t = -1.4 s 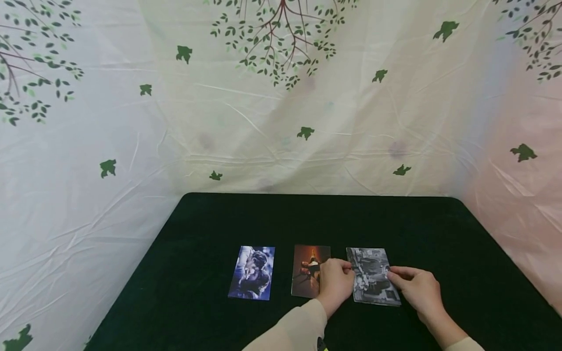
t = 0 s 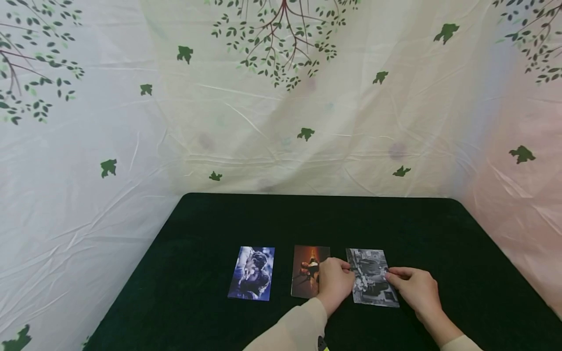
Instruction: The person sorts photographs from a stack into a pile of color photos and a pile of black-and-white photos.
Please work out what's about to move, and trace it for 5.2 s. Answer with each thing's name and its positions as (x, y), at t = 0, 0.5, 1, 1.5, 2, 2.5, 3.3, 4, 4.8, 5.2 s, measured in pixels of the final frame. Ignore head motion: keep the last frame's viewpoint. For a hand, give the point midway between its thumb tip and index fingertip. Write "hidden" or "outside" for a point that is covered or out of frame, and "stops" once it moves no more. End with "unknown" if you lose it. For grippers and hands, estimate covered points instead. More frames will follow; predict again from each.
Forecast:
orange-red color photo: (312, 272) (312, 272) (312, 272) (312, 272) (312, 272) (313, 272) (312, 274) (314, 272) (304, 273) (287, 273)
left hand: (353, 269) (321, 248) (287, 251) (288, 255) (297, 263) (299, 266) (299, 266) (300, 264) (287, 259) (270, 262)
right hand: (389, 273) (389, 265) (352, 262) (332, 265) (329, 269) (328, 271) (327, 271) (328, 269) (323, 268) (307, 268)

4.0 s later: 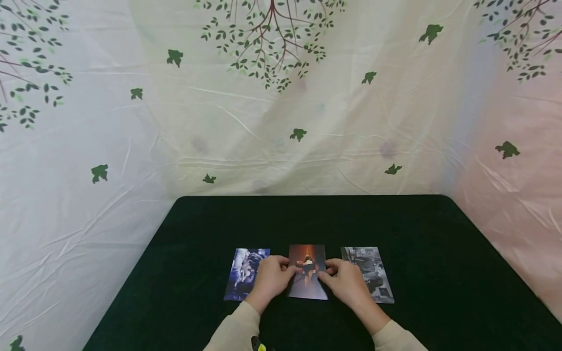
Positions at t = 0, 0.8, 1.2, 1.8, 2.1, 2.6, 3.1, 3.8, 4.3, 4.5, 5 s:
orange-red color photo: (307, 271) (297, 272) (281, 273) (256, 272) (250, 272) (248, 271) stops
left hand: (295, 264) (281, 260) (265, 263) (241, 263) (235, 264) (234, 265) (235, 266) (235, 268) (236, 268) (235, 268) (240, 260)
right hand: (322, 268) (317, 268) (301, 268) (275, 267) (267, 269) (265, 269) (265, 269) (265, 269) (265, 268) (265, 268) (277, 265)

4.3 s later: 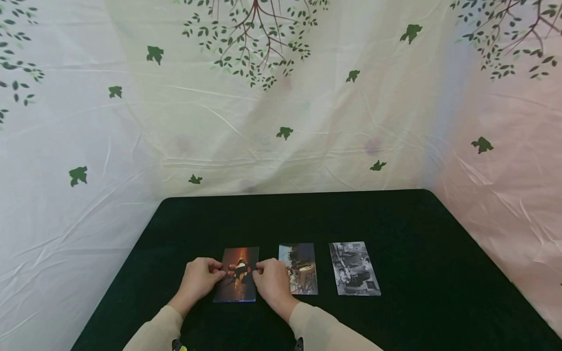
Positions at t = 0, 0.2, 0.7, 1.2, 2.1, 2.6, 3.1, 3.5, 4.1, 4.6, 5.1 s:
left hand: (224, 269) (224, 269) (228, 260) (270, 256) (281, 263) (282, 265) (285, 267) (285, 266) (284, 266) (283, 264) (281, 262)
right hand: (254, 267) (255, 267) (267, 264) (307, 254) (312, 260) stops

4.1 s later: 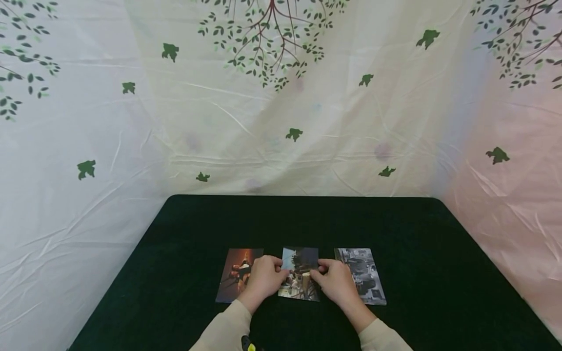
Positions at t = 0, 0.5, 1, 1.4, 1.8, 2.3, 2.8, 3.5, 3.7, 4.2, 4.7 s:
color photo of an outdoor scene with trees: (299, 273) (298, 273) (298, 271) (297, 269) (283, 268) (254, 271) (242, 270) stops
left hand: (287, 266) (287, 264) (284, 262) (281, 260) (268, 260) (239, 264) (227, 264) stops
right hand: (315, 266) (314, 265) (314, 263) (314, 260) (302, 259) (272, 265) (260, 263) stops

